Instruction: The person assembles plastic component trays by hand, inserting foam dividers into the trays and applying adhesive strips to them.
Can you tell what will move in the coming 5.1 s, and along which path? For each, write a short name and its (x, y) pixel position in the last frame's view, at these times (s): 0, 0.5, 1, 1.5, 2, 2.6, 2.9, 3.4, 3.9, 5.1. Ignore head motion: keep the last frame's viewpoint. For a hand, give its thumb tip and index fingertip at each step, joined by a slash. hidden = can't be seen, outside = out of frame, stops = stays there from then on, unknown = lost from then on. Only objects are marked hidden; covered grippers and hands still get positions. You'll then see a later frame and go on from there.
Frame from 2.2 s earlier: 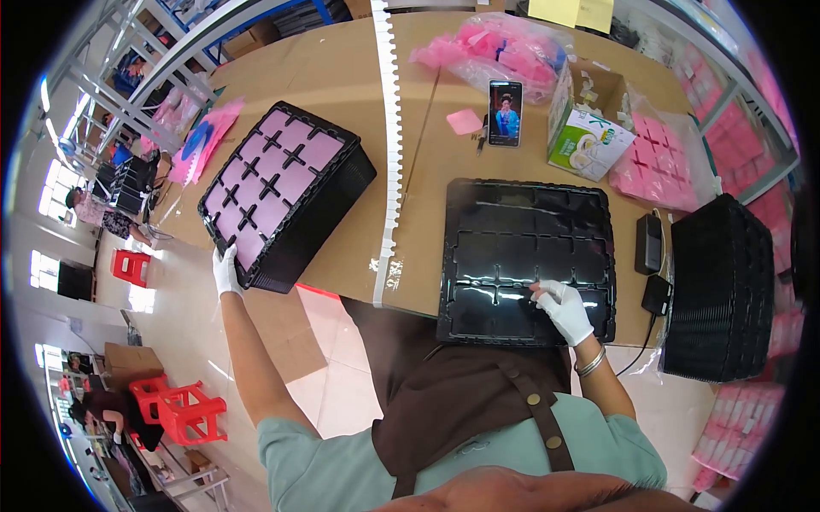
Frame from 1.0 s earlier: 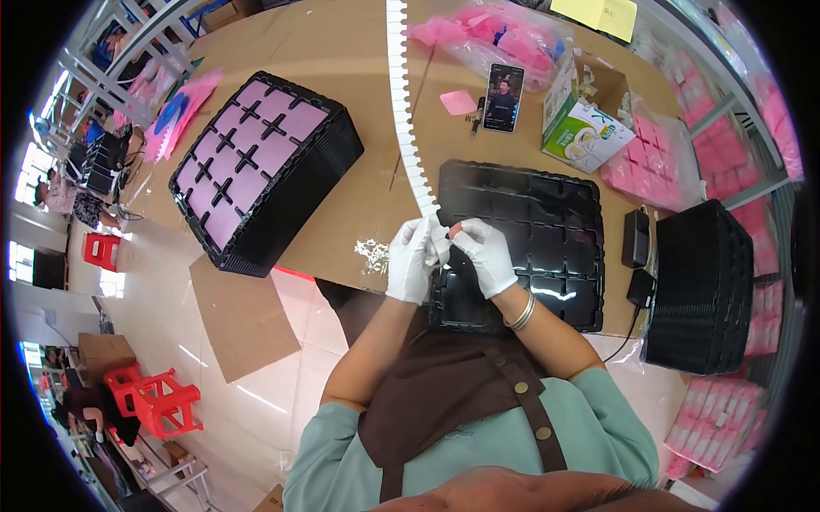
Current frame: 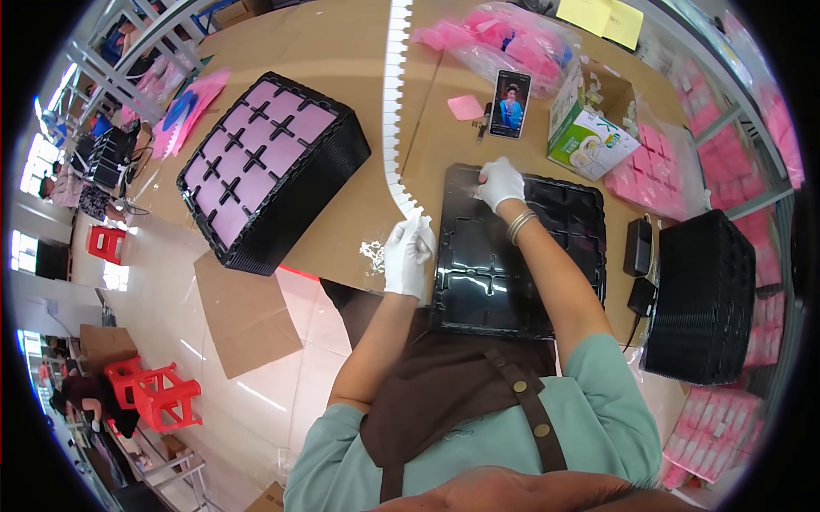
white strip of adhesive tabs: (391, 128) (389, 137) (363, 143) (419, 131) (426, 122) (453, 126) (423, 132) (419, 137) (409, 142) (407, 168)
small white adhesive tab: hidden hidden hidden hidden (580, 211) (583, 212) (583, 212) (583, 212) (583, 212) (537, 200)
small white adhesive tab: hidden hidden hidden hidden hidden hidden (526, 254) (573, 306) (586, 254) hidden
left hand: (414, 218)/(419, 223) (413, 221)/(417, 225) (397, 225)/(404, 230) (436, 218)/(445, 224) (443, 203)/(448, 211) (456, 210)/(462, 217) (431, 206)/(437, 208) (412, 214)/(418, 219) (391, 211)/(403, 214) (399, 224)/(411, 225)
right hand: (477, 191)/(484, 184) (438, 253)/(436, 252) (469, 301)/(474, 296) (463, 239)/(464, 236) (579, 208)/(583, 208) (473, 236)/(474, 232) (539, 251)/(541, 250) (582, 300)/(583, 301) (597, 249)/(594, 251) (544, 195)/(539, 197)

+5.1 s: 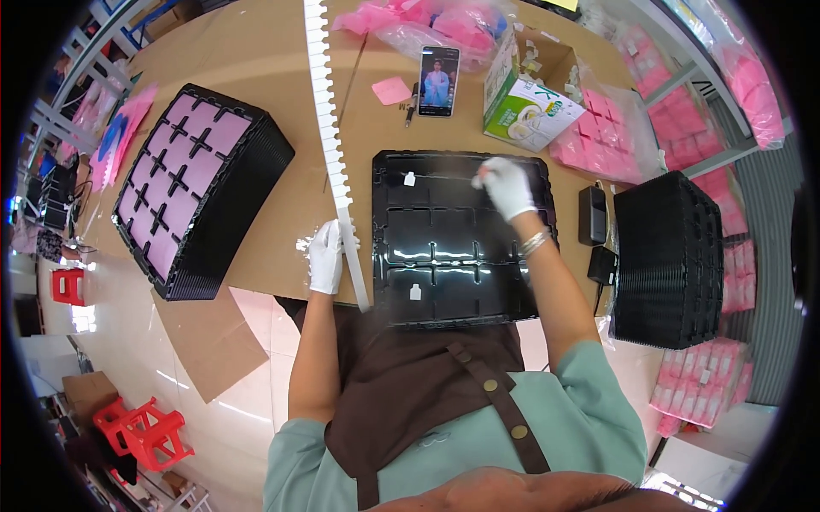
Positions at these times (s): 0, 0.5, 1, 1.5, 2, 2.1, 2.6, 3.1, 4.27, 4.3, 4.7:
pink foam divider sheet: hidden hidden hidden hidden hidden hidden hidden hidden (611, 131) (606, 138) (512, 212)
left hand: (333, 224)/(347, 223) (331, 221)/(348, 221) (328, 222)/(345, 219) (328, 221)/(346, 218) (330, 222)/(346, 218) (331, 222)/(346, 218) (333, 223)/(348, 218) (326, 224)/(340, 219) (386, 227)/(395, 219) (430, 232)/(443, 229) (448, 207)/(457, 208)
right hand: (485, 174)/(480, 177) (422, 176)/(422, 175) (422, 178)/(425, 177) (428, 290)/(428, 287) (433, 299)/(427, 296) (432, 290)/(429, 288) (424, 294)/(429, 296) (559, 66)/(556, 61) (602, 156)/(604, 149) (597, 167)/(599, 159) (532, 246)/(543, 230)

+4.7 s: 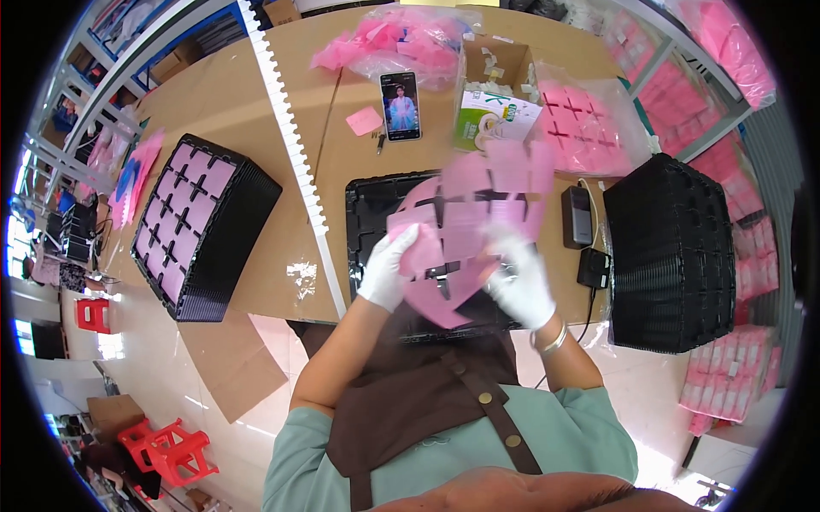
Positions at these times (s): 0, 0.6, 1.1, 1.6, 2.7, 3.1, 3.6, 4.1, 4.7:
pink foam divider sheet: (468, 224) (422, 217) (448, 255) (465, 287) (441, 251) stops
left hand: (407, 227)/(420, 226) (358, 237)/(356, 209) (378, 291)/(371, 230) (372, 319)/(361, 250) (375, 289)/(338, 253) (377, 290)/(348, 253) (365, 265)/(352, 237) (397, 221)/(374, 196) (395, 292)/(390, 271)
right hand: (496, 256)/(505, 239) (502, 210)/(493, 191) (575, 236)/(564, 207) (614, 299)/(595, 251) (514, 241)/(522, 217) (517, 241)/(526, 217) (537, 223)/(538, 213) (493, 183)/(493, 179) (504, 259)/(502, 254)

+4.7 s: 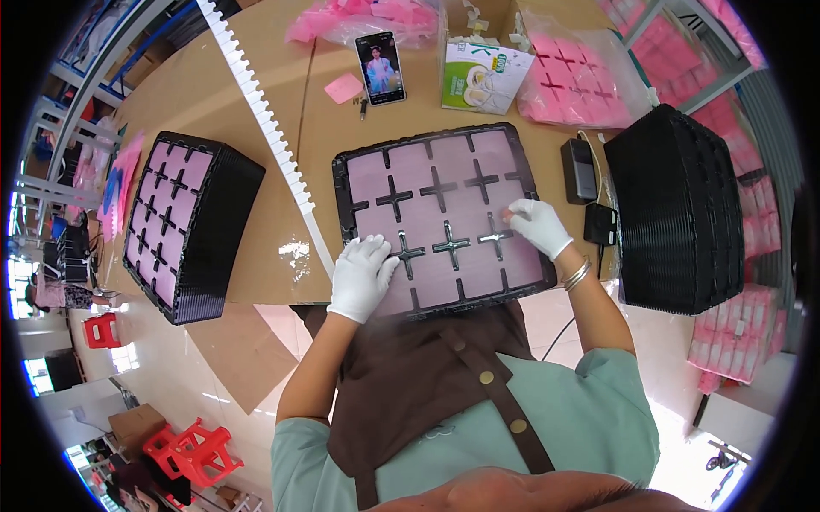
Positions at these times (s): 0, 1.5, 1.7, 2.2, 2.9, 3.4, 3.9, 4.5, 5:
black plastic tray: (443, 218) (443, 218) (443, 218) (452, 217) (154, 213) (181, 200) (168, 211) stops
pink foam divider sheet: (443, 218) (443, 218) (443, 218) (453, 214) (156, 211) (182, 200) (168, 211) stops
left hand: (395, 262)/(387, 240) (390, 201)/(374, 175) (384, 223)/(367, 194) (374, 275)/(356, 257) (146, 295)/(136, 288) (162, 280)/(157, 281) (254, 247)/(248, 236) (298, 222)/(295, 233) (298, 218)/(295, 226)
right hand: (507, 219)/(505, 213) (484, 183)/(490, 158) (499, 196)/(503, 170) (569, 200)/(558, 193) (396, 241)/(385, 238) (410, 264)/(405, 258) (417, 211)/(414, 196) (385, 77)/(399, 44) (383, 71)/(401, 40)

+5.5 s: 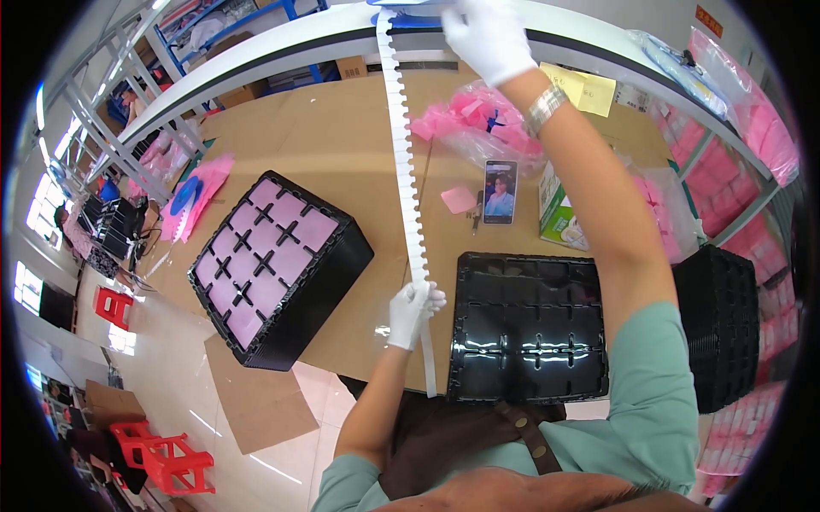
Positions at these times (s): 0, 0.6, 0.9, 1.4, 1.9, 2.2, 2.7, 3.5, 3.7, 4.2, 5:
white strip of adhesive tabs: (406, 192) (429, 207) (434, 215) (412, 252) (436, 250) (392, 254) (416, 264) (414, 274) (446, 266) (423, 263) (439, 269)
blue tape reel: (416, 13) outside (486, 9) hidden hidden hidden hidden hidden hidden hidden hidden
left hand: (426, 284)/(432, 286) (408, 383)/(414, 383) (413, 404)/(418, 407) (422, 337)/(436, 326) (416, 337)/(422, 328) (412, 342)/(415, 333) (432, 342)/(433, 332) (425, 352)/(434, 345) (429, 345)/(442, 339) (446, 342)/(452, 339) (456, 351)/(461, 352)
right hand: (444, 15)/outside outside (512, 1)/outside (454, 348)/(449, 347) (462, 362)/(463, 359) (481, 278)/(484, 274) (459, 352)/(460, 348) (453, 362)/(454, 354) (464, 360)/(463, 359) (580, 273)/(583, 269) (550, 354)/(554, 350)

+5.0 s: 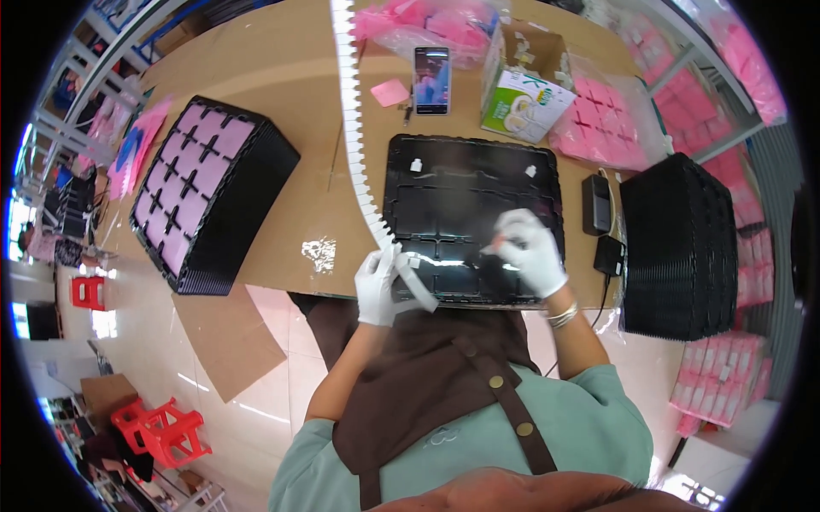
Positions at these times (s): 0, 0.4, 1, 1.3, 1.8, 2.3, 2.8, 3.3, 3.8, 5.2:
white strip of adhesive tabs: (355, 154) (374, 155) (359, 146) (365, 136) (362, 129) (366, 135) (370, 136) (370, 148) (366, 161) (371, 155)
small white adhesive tab: (530, 170) (530, 170) (530, 170) (530, 175) (528, 171) (468, 171) hidden hidden hidden hidden
small white adhesive tab: (488, 250) (541, 266) (549, 221) hidden hidden hidden hidden hidden hidden hidden
left hand: (389, 250)/(396, 252) (407, 266)/(408, 271) (399, 265)/(403, 267) (400, 265)/(406, 270) (401, 266)/(408, 268) (403, 264)/(410, 267) (404, 266)/(412, 268) (403, 268)/(411, 270) (383, 266)/(394, 267) (385, 267)/(397, 268)
right hand: (497, 251)/(501, 247) (546, 260)/(553, 254) (554, 216)/(554, 215) (534, 171)/(533, 167) (533, 168)/(534, 167) (478, 162)/(477, 162) (430, 162)/(428, 159) (424, 159)/(425, 156) (429, 245)/(427, 247) (424, 254)/(427, 255)

